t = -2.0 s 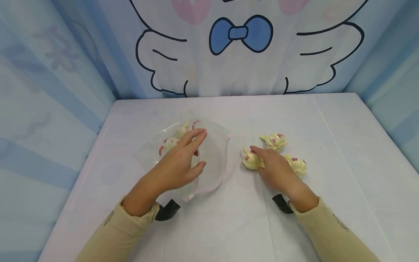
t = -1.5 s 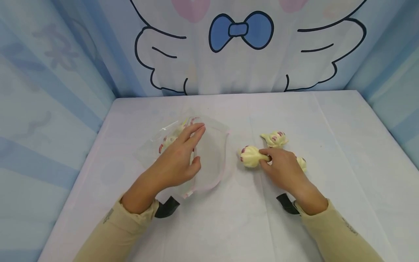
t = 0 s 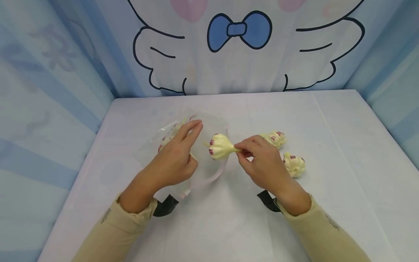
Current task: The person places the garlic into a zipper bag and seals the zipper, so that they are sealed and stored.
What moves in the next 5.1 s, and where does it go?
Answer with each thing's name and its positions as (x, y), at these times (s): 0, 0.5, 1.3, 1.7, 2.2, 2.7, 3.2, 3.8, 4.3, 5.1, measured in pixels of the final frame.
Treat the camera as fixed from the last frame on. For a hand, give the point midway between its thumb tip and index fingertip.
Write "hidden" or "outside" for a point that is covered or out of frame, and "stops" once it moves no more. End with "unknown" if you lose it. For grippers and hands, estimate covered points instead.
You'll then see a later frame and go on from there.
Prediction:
garlic bulb with purple marks: (220, 146) (215, 141) (202, 146) (201, 148) (198, 149) hidden hidden hidden hidden hidden
left hand: (196, 139) (203, 140) (204, 139) (206, 140) (206, 139) (206, 141) (208, 142) (207, 143) (208, 143) (211, 143)
right hand: (238, 151) (230, 146) (213, 144) (213, 147) (206, 153) (203, 160) (203, 164) (202, 163) (218, 160) (276, 153)

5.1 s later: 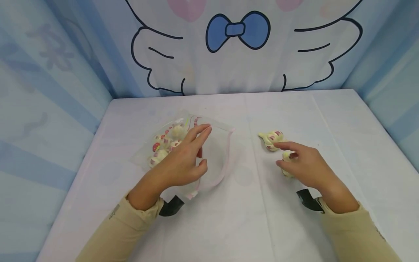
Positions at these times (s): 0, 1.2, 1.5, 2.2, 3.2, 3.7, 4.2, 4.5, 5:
garlic bulb with purple marks: (288, 165) (281, 166) (276, 164) (270, 162) (260, 158) (246, 161) (222, 167) (218, 162) (206, 162)
left hand: (210, 143) (206, 143) (206, 142) (205, 141) (204, 140) (204, 141) (205, 137) (201, 134) (204, 132)
right hand: (275, 152) (284, 161) (278, 162) (277, 162) (274, 161) (265, 163) (240, 172) (234, 166) (219, 163)

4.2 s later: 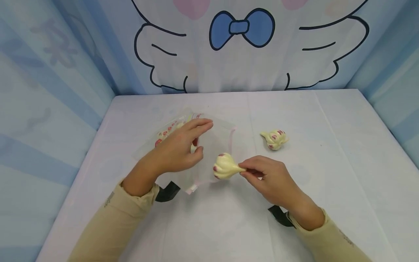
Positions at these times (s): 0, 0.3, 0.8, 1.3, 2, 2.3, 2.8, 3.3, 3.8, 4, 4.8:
garlic bulb with purple marks: (225, 166) (221, 161) (208, 161) (204, 158) hidden hidden hidden hidden hidden hidden hidden
right hand: (242, 171) (236, 165) (222, 161) (213, 160) (211, 154) (210, 155) (212, 151) (213, 149) (207, 160) stops

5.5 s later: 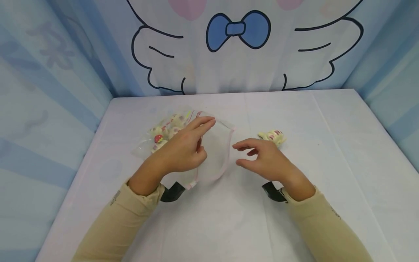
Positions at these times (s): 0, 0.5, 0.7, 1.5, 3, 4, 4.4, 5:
garlic bulb with purple marks: (274, 138) (274, 138) (270, 140) (269, 147) (268, 152) (227, 155) (215, 154) (208, 144)
right hand: (236, 154) (263, 133) (265, 132) (271, 140) (273, 139) (246, 153) (232, 155) (219, 150)

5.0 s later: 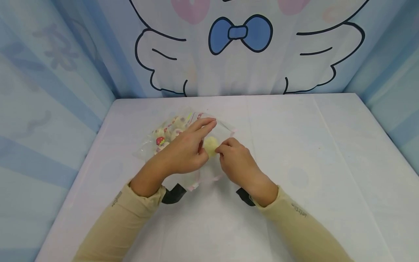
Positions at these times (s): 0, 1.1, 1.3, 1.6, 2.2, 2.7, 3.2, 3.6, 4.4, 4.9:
garlic bulb with purple marks: (210, 146) (205, 143) (205, 143) (204, 144) (204, 145) (204, 146) (199, 147) stops
left hand: (211, 135) (212, 136) (212, 136) (212, 136) (211, 136) (211, 136) (211, 136) (211, 137) (211, 146) (201, 188)
right hand: (221, 152) (208, 148) (208, 149) (207, 147) (204, 146) (206, 143) (214, 148) (236, 142) (237, 136) (238, 135)

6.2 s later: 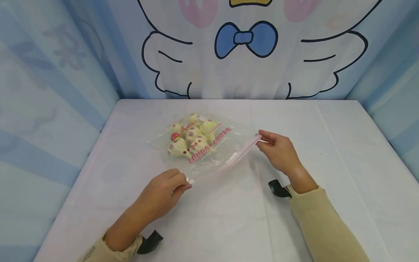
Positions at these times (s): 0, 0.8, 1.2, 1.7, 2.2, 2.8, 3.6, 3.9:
left hand: (188, 189) (191, 181) (191, 181) (194, 180) (194, 182) (193, 182) (192, 186) (192, 185)
right hand: (259, 136) (225, 149) (195, 178) (200, 177) (206, 176) (214, 169) (227, 160) (231, 158)

